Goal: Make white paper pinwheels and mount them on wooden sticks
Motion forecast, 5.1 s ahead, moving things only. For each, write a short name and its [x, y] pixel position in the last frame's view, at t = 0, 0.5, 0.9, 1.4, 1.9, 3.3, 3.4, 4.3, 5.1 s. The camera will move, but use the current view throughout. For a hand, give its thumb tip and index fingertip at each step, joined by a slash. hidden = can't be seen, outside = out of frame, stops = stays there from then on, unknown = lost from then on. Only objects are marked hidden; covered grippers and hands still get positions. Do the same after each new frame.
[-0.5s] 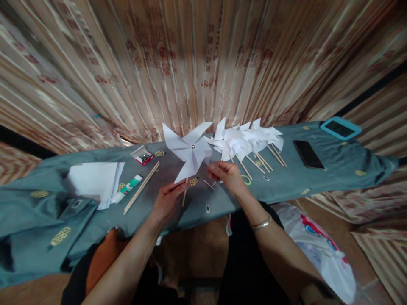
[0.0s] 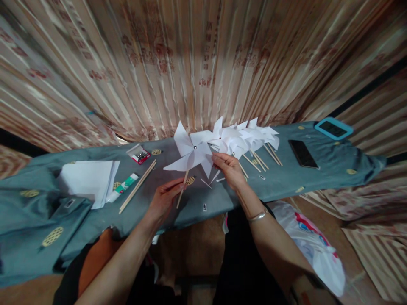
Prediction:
white paper pinwheel on wooden stick: [195, 149] [194, 148] [196, 151] [199, 151] [197, 152] [199, 153] [197, 153] [195, 152] [198, 161]
left hand: [188, 185]/[186, 180] [188, 185]/[185, 179] [190, 187]/[188, 182] [191, 187]/[189, 181] [192, 187]/[190, 183] [191, 188]/[190, 183] [191, 188]/[190, 183] [192, 188]/[192, 183] [192, 199]/[190, 192]
right hand: [210, 158]/[210, 156] [210, 160]/[210, 162] [210, 158]/[210, 163] [209, 160]/[209, 162] [206, 162]/[207, 163] [213, 158]/[214, 162] [212, 159]/[212, 162] [204, 166]/[203, 175] [217, 156]/[216, 161]

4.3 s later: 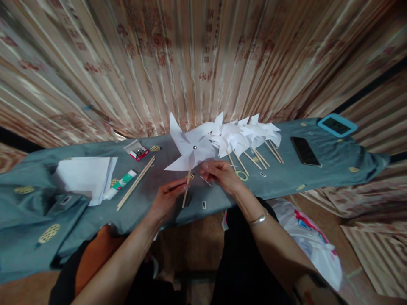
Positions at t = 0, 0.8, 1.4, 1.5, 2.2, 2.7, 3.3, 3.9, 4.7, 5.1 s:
white paper pinwheel on wooden stick: [195, 148] [197, 158] [194, 153] [193, 152] [194, 151] [187, 146] [200, 152] [196, 151] stops
left hand: [192, 185]/[191, 180] [192, 196]/[189, 190] [190, 191]/[190, 185] [190, 190]/[191, 184] [193, 188]/[193, 182] [190, 183]/[191, 176] [192, 189]/[193, 182] stops
right hand: [204, 163]/[203, 172] [218, 152]/[216, 158] [209, 157]/[210, 158] [207, 158]/[209, 159] [205, 161]/[204, 163] [209, 163]/[206, 169] [218, 153]/[218, 154] [212, 158]/[213, 159] [206, 162]/[207, 164] [202, 166]/[203, 169]

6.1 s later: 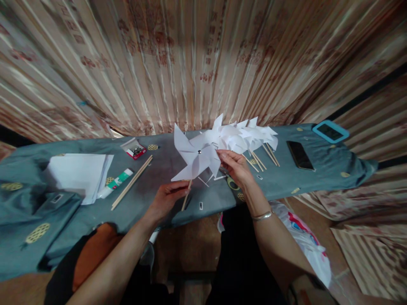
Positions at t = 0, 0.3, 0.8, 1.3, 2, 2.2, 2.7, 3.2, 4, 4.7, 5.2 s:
right hand: [219, 155]/[217, 153] [215, 159]/[215, 157] [211, 161]/[211, 162] [206, 164]/[207, 165] [200, 166]/[203, 173] [208, 162]/[206, 168] [226, 153]/[222, 153] [218, 159]/[219, 158] [213, 163]/[212, 165] [201, 166]/[200, 170] [225, 150]/[224, 149]

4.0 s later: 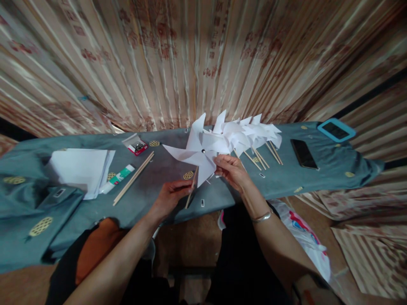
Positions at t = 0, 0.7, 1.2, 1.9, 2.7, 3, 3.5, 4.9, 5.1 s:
white paper pinwheel on wooden stick: [202, 152] [199, 148] [197, 148] [198, 149] [197, 149] [194, 147] [198, 149] stops
right hand: [215, 160]/[215, 162] [203, 163]/[203, 167] [228, 146]/[227, 146] [217, 154]/[215, 152] [203, 161]/[203, 165] [199, 166]/[196, 171] [224, 151]/[219, 149] [203, 161]/[204, 163] [200, 163]/[201, 166]

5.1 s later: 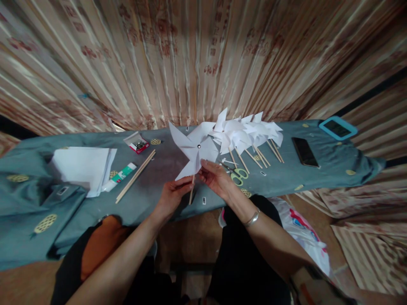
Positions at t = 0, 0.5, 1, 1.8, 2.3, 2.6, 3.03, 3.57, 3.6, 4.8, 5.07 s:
white paper pinwheel on wooden stick: [198, 147] [191, 142] [202, 150] [198, 148] [197, 148] [198, 148] [194, 151] [191, 151] [191, 151] [181, 159] [182, 162]
left hand: [196, 185]/[198, 179] [191, 181]/[192, 174] [196, 189]/[196, 182] [194, 187]/[194, 180] [194, 186]/[194, 181] [195, 186]/[194, 179] [193, 184]/[191, 182] [193, 183]/[192, 179] [193, 183]/[192, 179] [181, 167]/[176, 166] [181, 169]/[177, 167]
right hand: [201, 161]/[203, 164] [214, 156]/[210, 163] [219, 147]/[217, 145] [212, 155]/[213, 152] [209, 159]/[210, 158] [201, 162]/[205, 167] [196, 171]/[197, 170] [195, 168]/[195, 167] [195, 168]/[196, 167] [187, 178]/[190, 176] [206, 165]/[209, 156]

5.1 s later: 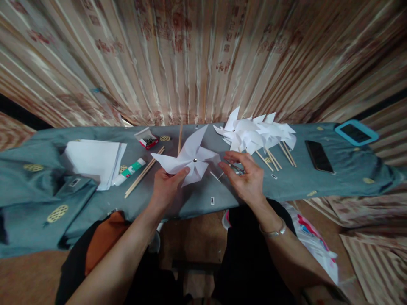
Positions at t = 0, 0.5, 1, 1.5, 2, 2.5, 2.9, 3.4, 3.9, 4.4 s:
white paper pinwheel on wooden stick: [193, 160] [200, 173] [208, 173] [221, 179] [222, 181] [223, 183] [223, 186] stops
left hand: [193, 168]/[187, 164] [201, 179]/[197, 172] [187, 175]/[185, 191] [193, 187]/[196, 187] [195, 186]/[199, 184] [191, 186]/[197, 182] [184, 187]/[192, 181] [181, 190]/[190, 182] stops
right hand: [218, 165]/[221, 155] [208, 175]/[205, 169] [228, 174]/[222, 168] [247, 178]/[231, 167] [232, 177]/[229, 167] [235, 175]/[228, 167] [243, 180]/[229, 172] [245, 176]/[230, 174] [242, 181]/[230, 172] [248, 182]/[229, 174]

